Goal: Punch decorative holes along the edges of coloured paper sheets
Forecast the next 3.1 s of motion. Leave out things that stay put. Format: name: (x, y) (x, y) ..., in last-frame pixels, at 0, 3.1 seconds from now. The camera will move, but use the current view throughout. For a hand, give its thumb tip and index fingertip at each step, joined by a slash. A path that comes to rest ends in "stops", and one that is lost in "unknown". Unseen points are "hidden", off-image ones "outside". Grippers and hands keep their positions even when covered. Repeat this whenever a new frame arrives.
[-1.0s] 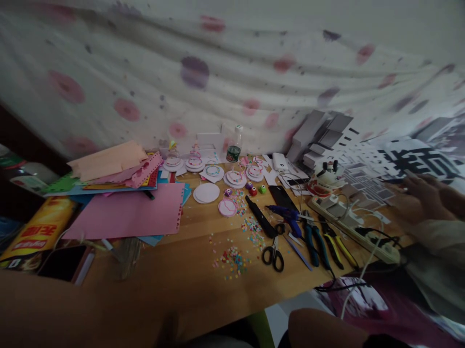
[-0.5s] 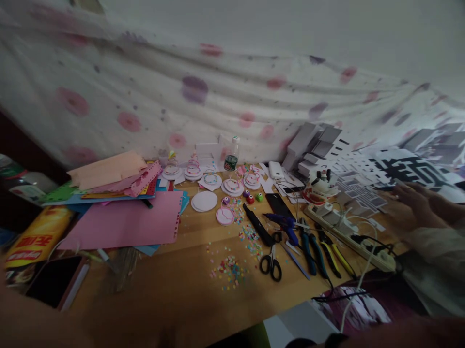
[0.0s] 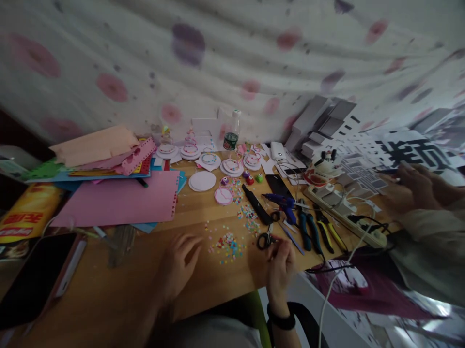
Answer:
left hand: (200, 244)/(206, 241) (206, 257)/(212, 249)
right hand: (287, 240)/(270, 237) (277, 242)/(267, 263)

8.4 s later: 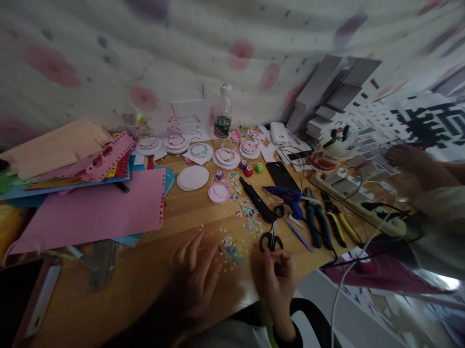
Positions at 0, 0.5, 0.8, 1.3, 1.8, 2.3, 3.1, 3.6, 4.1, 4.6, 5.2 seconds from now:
left hand: (212, 261)/(218, 243) (228, 267)/(230, 247) (224, 263)/(224, 244) (224, 253)/(225, 233) (218, 276)/(226, 271) (213, 270)/(220, 269) (201, 275)/(220, 269) (201, 271)/(221, 268) (197, 266)/(210, 255) (195, 248)/(196, 240) (197, 241)/(197, 229)
right hand: (267, 251)/(270, 257) (264, 253)/(264, 258) (262, 252)/(263, 257) (262, 252)/(263, 257) (263, 251)/(265, 256) (262, 250)/(267, 260) (262, 252)/(266, 256) (262, 252)/(265, 255) (285, 258)/(256, 263) (281, 258)/(262, 244) (271, 262)/(269, 236)

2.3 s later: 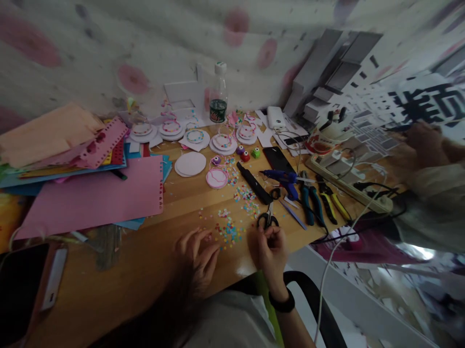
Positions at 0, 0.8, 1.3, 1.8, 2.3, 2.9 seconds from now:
left hand: (214, 247)/(220, 246) (203, 252)/(220, 246) (202, 249)/(222, 246) (199, 244)/(211, 235) (196, 229)/(197, 222) (197, 222)/(198, 212)
right hand: (260, 228)/(264, 237) (259, 230)/(263, 233) (259, 230)/(262, 233) (280, 233)/(254, 240) (277, 233)/(259, 223) (268, 238)/(265, 215)

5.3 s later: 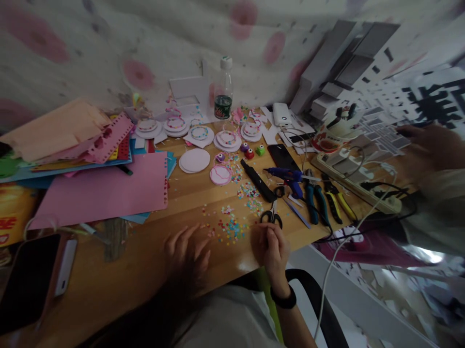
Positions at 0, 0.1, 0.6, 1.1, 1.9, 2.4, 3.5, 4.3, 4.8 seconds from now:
left hand: (205, 250)/(210, 239) (206, 249)/(211, 242) (213, 253)/(220, 245) (204, 252)/(211, 245) (195, 245)/(199, 237) (196, 225)/(203, 216) (224, 245)/(232, 235) (236, 241)/(243, 225) unknown

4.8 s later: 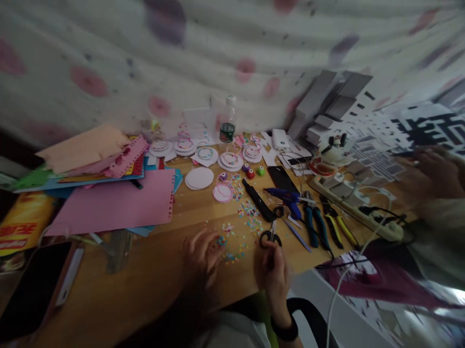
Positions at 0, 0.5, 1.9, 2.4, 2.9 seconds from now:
large pink paper sheet with a punched edge: (116, 204) (116, 204) (116, 204) (125, 200) (121, 201)

